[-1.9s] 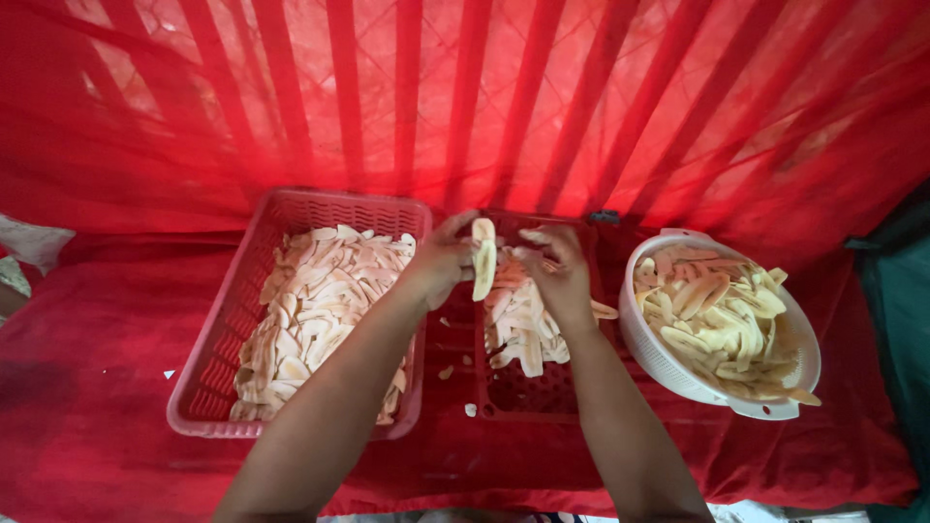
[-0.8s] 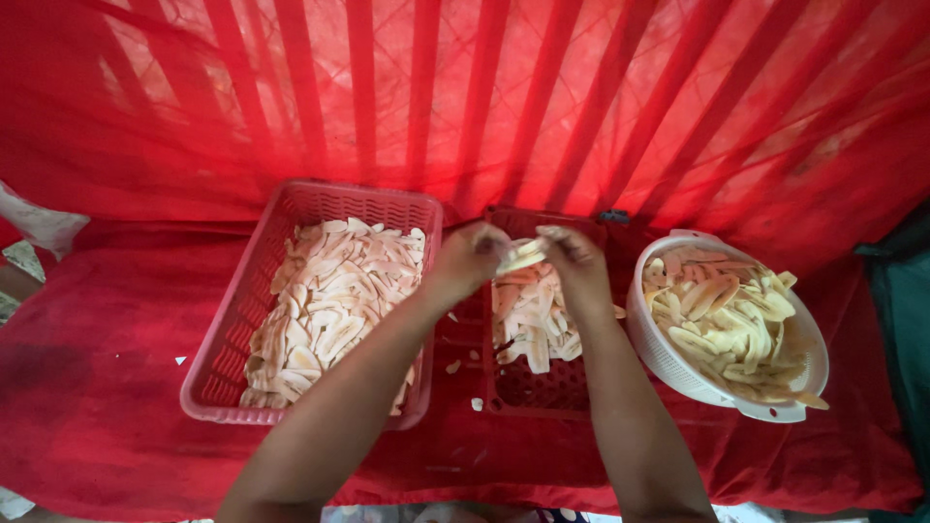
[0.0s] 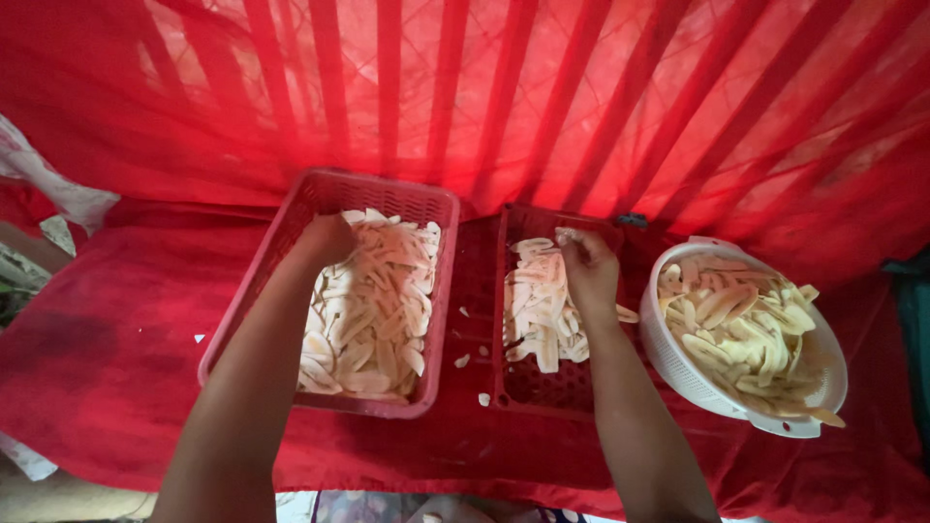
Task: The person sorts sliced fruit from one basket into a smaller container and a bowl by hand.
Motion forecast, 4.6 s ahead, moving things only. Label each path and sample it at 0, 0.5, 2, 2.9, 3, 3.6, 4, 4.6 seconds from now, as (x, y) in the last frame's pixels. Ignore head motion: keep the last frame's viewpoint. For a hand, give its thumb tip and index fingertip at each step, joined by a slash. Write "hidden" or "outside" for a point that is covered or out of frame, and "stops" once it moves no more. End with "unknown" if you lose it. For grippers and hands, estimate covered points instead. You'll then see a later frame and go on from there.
bunch of pale banana slices: hidden hidden hidden (424, 231) (448, 241) (515, 235) (527, 249) hidden
left hand: (357, 236)/(342, 236) (367, 230)/(370, 222) (359, 246)/(367, 242) (420, 237)/(423, 231) (443, 242)/(445, 240) (511, 236)/(511, 229) (520, 251)/(523, 236) (374, 289)/(373, 278)
right hand: (562, 238)/(562, 231) (559, 240)/(558, 232) (556, 238)/(556, 231) (522, 260)/(521, 236) (515, 265)/(516, 234) (576, 235)/(576, 223) (552, 241)/(550, 225) (577, 233)/(568, 230)

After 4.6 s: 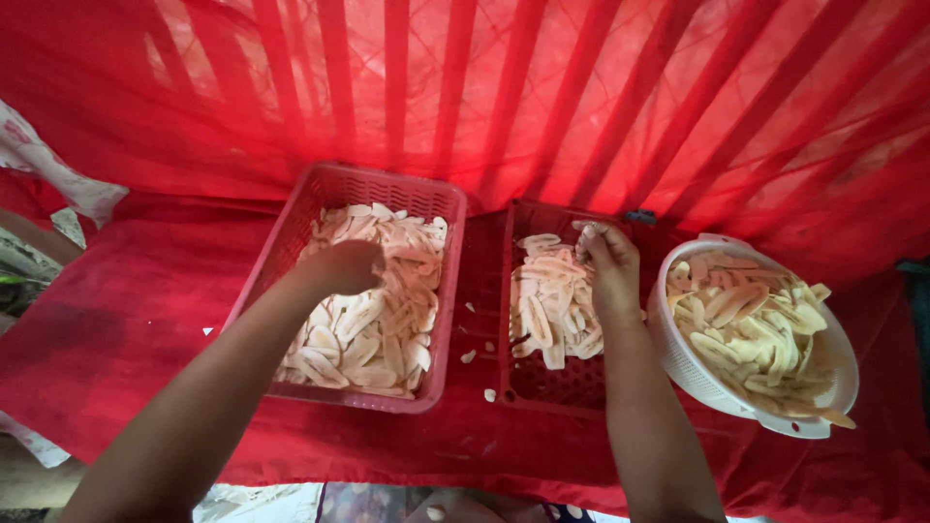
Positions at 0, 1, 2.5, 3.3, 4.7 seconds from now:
bunch of pale banana slices: hidden hidden (498, 237) (484, 206) hidden
left hand: (382, 284)/(381, 273) (394, 307)/(397, 271) (494, 238)/(496, 224) (482, 201)/(478, 204) (329, 272)/(341, 256)
right hand: (587, 231)/(578, 227) (574, 235)/(567, 232) (519, 269)/(520, 243) (579, 237)/(571, 229) (472, 304)/(464, 286)

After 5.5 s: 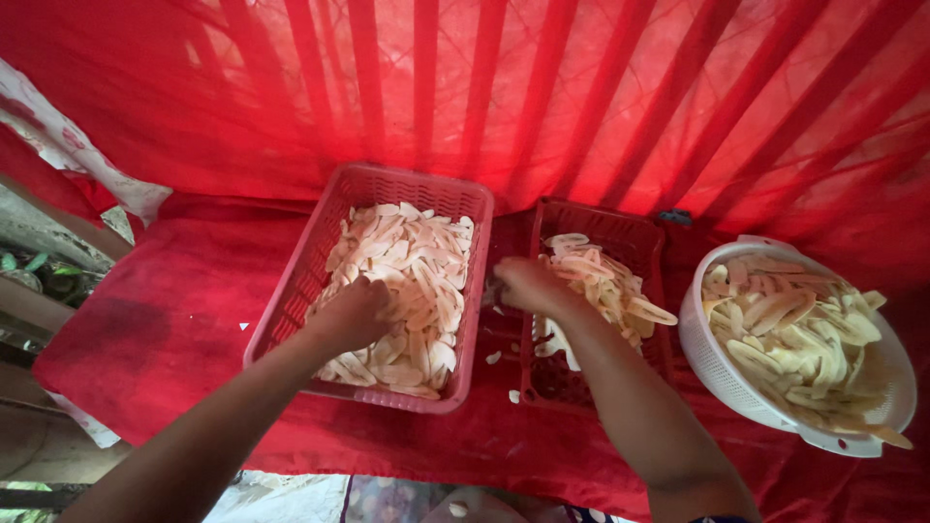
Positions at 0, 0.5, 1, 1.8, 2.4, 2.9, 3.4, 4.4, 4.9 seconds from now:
bunch of pale banana slices: hidden hidden hidden hidden (423, 309) (525, 259) (554, 261) (539, 252) (535, 219)
left hand: (397, 325)/(389, 309) (400, 354)/(403, 336) (396, 350)/(431, 334) (395, 376)/(417, 340) (403, 326)/(406, 315) (521, 276)/(520, 262) (566, 262)/(566, 253) (551, 259)/(550, 249) (535, 231)/(548, 234)
right hand: (494, 296)/(497, 287) (603, 277)/(604, 263) (577, 325)/(579, 316) (575, 334)/(575, 325) (568, 330)/(565, 319) (551, 236)/(548, 220) (645, 198)/(639, 189) (588, 242)/(585, 233) (616, 209)/(618, 205)

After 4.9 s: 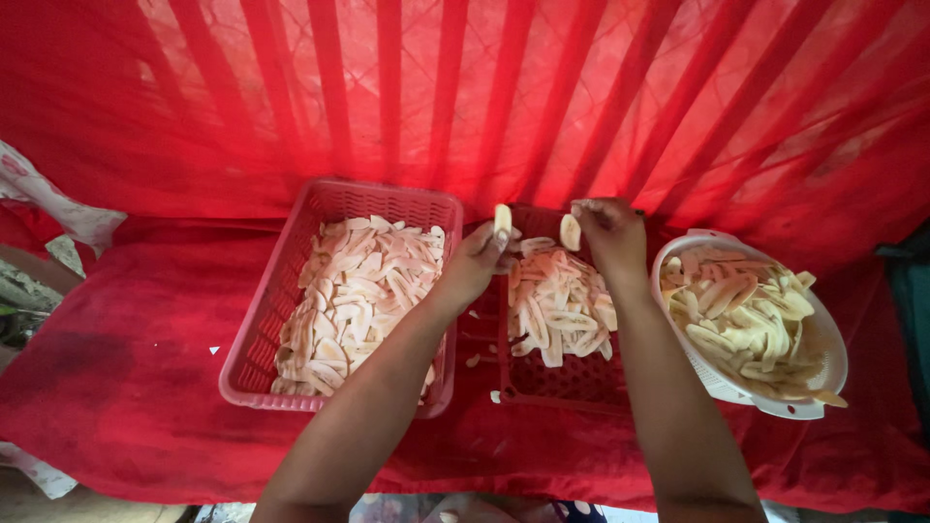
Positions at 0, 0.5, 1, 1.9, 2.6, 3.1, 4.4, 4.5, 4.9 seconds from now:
bunch of pale banana slices: (503, 222) (541, 247) hidden hidden hidden hidden hidden hidden hidden
handful of pale banana slices: hidden hidden hidden hidden (387, 271) (473, 250) (494, 263) (496, 257) (497, 255)
left hand: (503, 234)/(515, 236) (514, 250)/(525, 255) (384, 343)/(405, 314) (402, 333)/(434, 295) (382, 270)/(377, 266) (464, 233)/(473, 221) (489, 241)/(515, 246) (507, 255)/(517, 247) (518, 267)/(517, 254)
right hand: (577, 208)/(578, 204) (561, 232)/(556, 220) (580, 254)/(579, 234) (577, 252)/(575, 242) (555, 259)/(550, 250) (500, 260)/(507, 220) (567, 216)/(558, 208) (561, 219)/(553, 211) (598, 199)/(589, 190)

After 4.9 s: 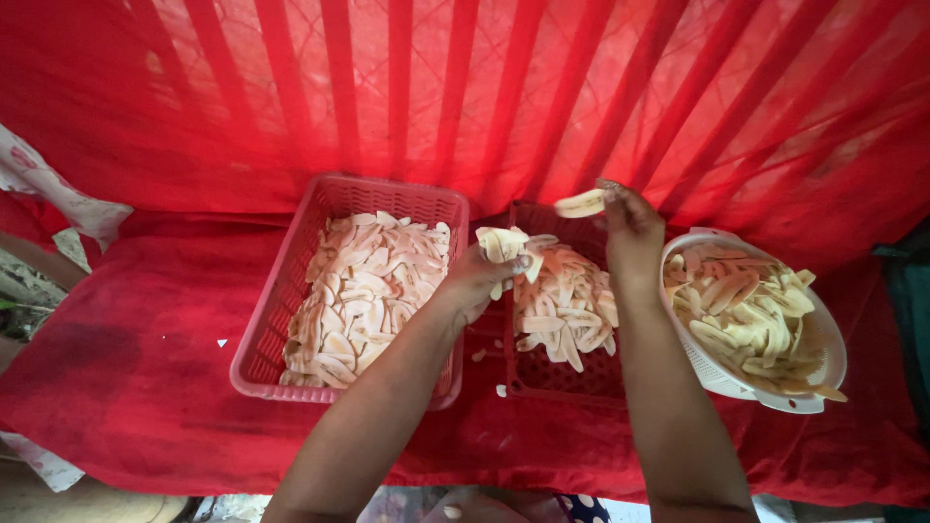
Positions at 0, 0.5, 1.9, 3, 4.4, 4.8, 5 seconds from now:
handful of pale banana slices: (507, 251) (491, 241) (524, 266) (519, 254) (531, 266) stops
left hand: (528, 263)/(527, 250) (511, 247)/(509, 235) (535, 270)/(544, 267) (526, 262)/(533, 259) (535, 275)/(549, 266) (541, 281)/(549, 275) (540, 276)/(547, 273)
right hand: (608, 196)/(600, 187) (535, 330)/(533, 312) (594, 271)/(589, 263) (603, 254)/(594, 241) (595, 252)/(591, 247) (572, 273)/(565, 263) (579, 274)/(574, 267)

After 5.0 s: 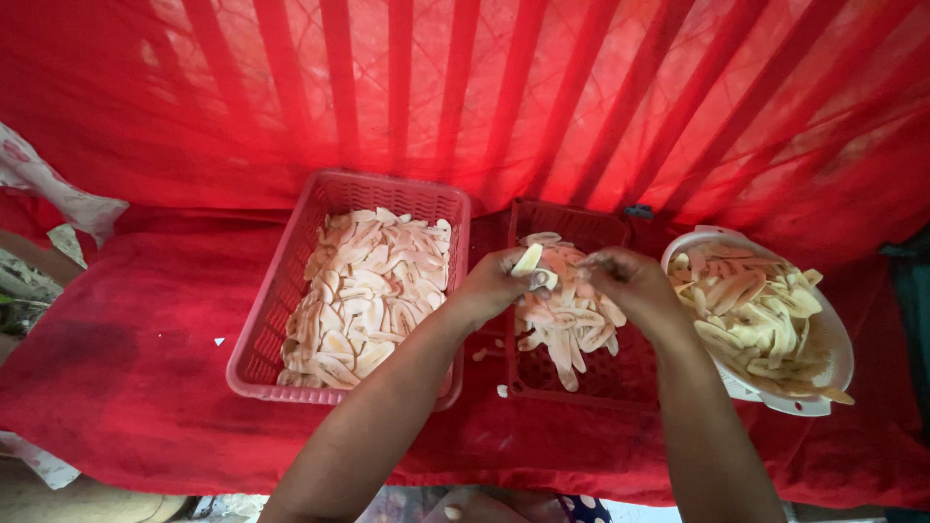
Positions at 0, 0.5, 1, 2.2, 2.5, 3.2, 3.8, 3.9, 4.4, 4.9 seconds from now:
bunch of pale banana slices: hidden hidden hidden hidden hidden hidden hidden (418, 321) (481, 282) (545, 249)
left hand: (545, 276)/(552, 273) (549, 273)/(554, 245) (531, 251)/(545, 258) (499, 232)/(509, 218) (404, 292)/(412, 280) (400, 395)/(434, 352) (409, 352)/(416, 346) (420, 331)/(413, 333) (478, 265)/(488, 267) (564, 269)/(554, 243)
right hand: (585, 274)/(580, 267) (567, 275)/(563, 272) (624, 258)/(619, 259) (605, 298)/(607, 277) (608, 309)/(608, 294) (581, 283)/(583, 276) (577, 289)/(580, 282) (572, 289)/(572, 282) (506, 287)/(501, 268) (586, 279)/(581, 270)

